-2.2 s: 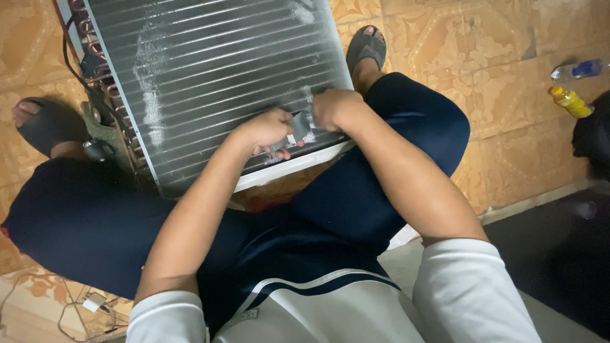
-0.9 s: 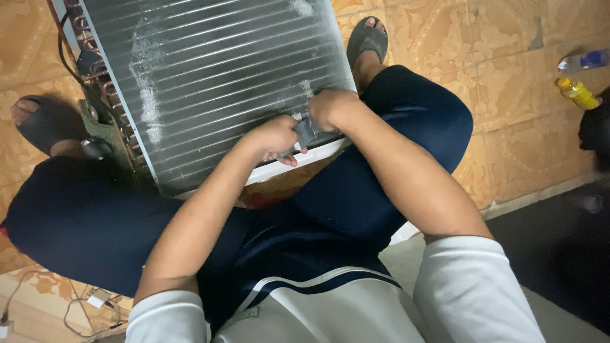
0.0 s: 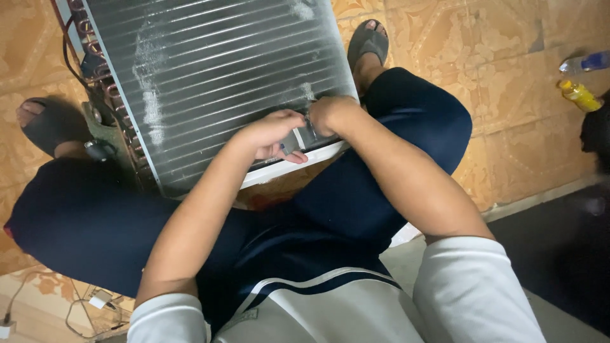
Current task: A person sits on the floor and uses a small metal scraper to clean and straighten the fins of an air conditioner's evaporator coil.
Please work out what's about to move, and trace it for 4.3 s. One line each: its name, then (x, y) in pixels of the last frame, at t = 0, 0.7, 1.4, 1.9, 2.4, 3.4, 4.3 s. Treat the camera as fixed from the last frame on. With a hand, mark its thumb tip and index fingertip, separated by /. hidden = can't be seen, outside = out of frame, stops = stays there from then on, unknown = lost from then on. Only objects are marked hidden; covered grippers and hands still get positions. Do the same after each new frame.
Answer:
small grey metal scraper: (301, 136) (290, 130) (291, 136) (291, 137) (292, 137) (295, 138) (292, 131)
left hand: (306, 122)/(304, 118) (303, 134)/(301, 119) stops

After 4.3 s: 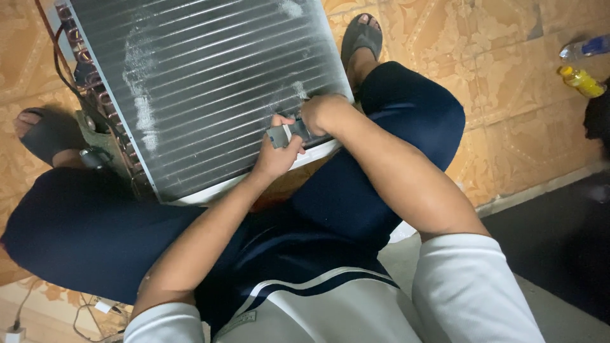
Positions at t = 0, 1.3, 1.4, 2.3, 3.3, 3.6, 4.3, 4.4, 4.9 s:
right hand: (324, 124)/(323, 126) (314, 129)/(322, 138) (312, 127)/(322, 137) (328, 127)/(329, 128) (324, 124)/(325, 128) (322, 126)/(323, 131) stops

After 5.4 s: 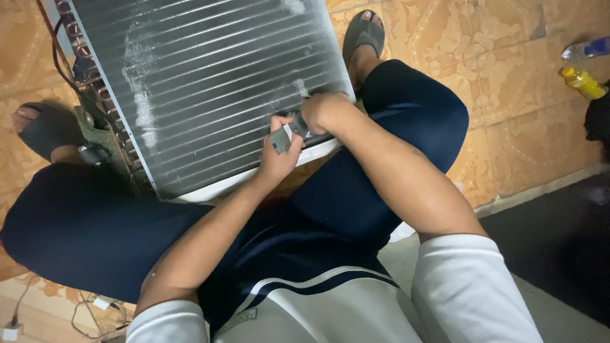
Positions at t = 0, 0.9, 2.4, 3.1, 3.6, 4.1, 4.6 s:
small grey metal scraper: (288, 133) (286, 132) (288, 136) (291, 136) (291, 133) (288, 123) (288, 116)

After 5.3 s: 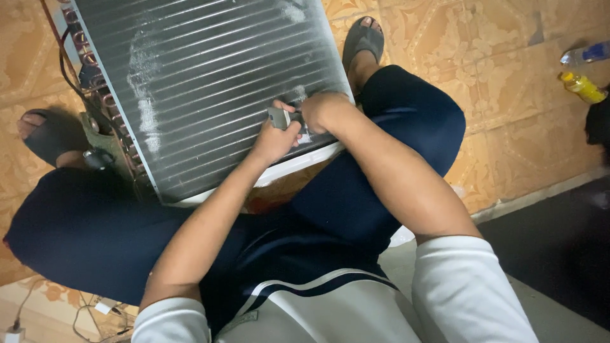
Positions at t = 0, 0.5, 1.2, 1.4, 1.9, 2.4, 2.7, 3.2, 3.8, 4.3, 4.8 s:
small grey metal scraper: (285, 118) (283, 120) (287, 124) (287, 125) (289, 133) (287, 135) (286, 135) (282, 134) (284, 135) stops
left hand: (295, 124)/(295, 112) (295, 126)/(293, 113) (296, 127)/(295, 115) (297, 128)/(294, 115) (297, 133)/(294, 120) (297, 137)/(295, 123) (296, 136)/(294, 122) (290, 135)/(288, 121) (294, 137)/(291, 124) stops
right hand: (320, 126)/(322, 126) (320, 125)/(321, 126) (322, 128)/(322, 126) (320, 125)/(320, 126) (319, 125)/(319, 128) (309, 127)/(321, 132) (308, 128)/(321, 132) (322, 125)/(331, 127) stops

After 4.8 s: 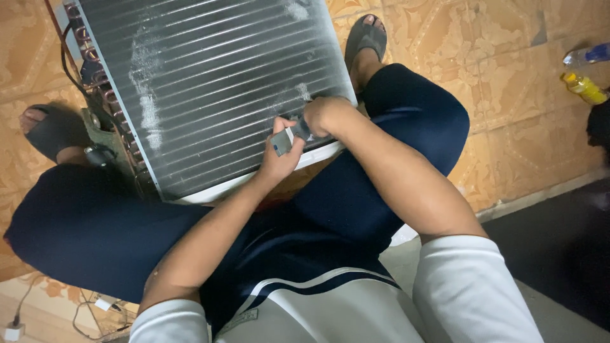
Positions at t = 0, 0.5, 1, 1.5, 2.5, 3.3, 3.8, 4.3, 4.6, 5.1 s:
right hand: (324, 128)/(325, 130) (322, 127)/(324, 129) (320, 129)/(327, 133) (314, 130)/(323, 138) (326, 127)/(330, 131) (325, 119)/(326, 121) (321, 118)/(324, 120) (325, 113)/(328, 115) (324, 113)/(326, 116) (328, 111)/(329, 113)

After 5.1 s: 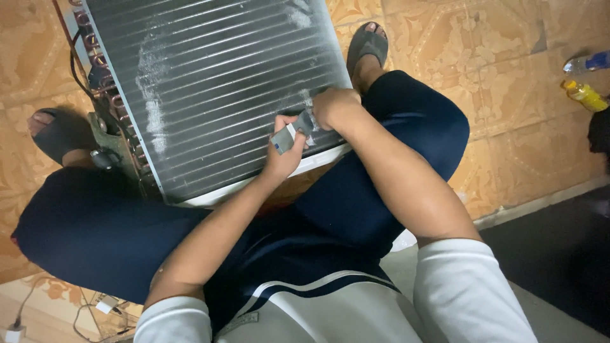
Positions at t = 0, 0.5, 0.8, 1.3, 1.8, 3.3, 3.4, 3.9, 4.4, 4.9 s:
small grey metal scraper: (292, 131) (295, 133) (282, 126) (282, 130) (276, 127) (287, 132) stops
left hand: (300, 133)/(298, 122) (306, 133)/(303, 120) (290, 123)/(285, 114) (291, 128)/(287, 119) (283, 125)/(280, 117) (295, 132)/(294, 123) stops
right hand: (331, 115)/(331, 118) (331, 118)/(330, 119) (326, 105)/(328, 106) (332, 101)/(337, 102) (315, 110)/(325, 111) (312, 118)/(324, 114) (310, 119)/(323, 113) (313, 121)/(325, 117) (312, 124)/(326, 125) (311, 124)/(325, 125)

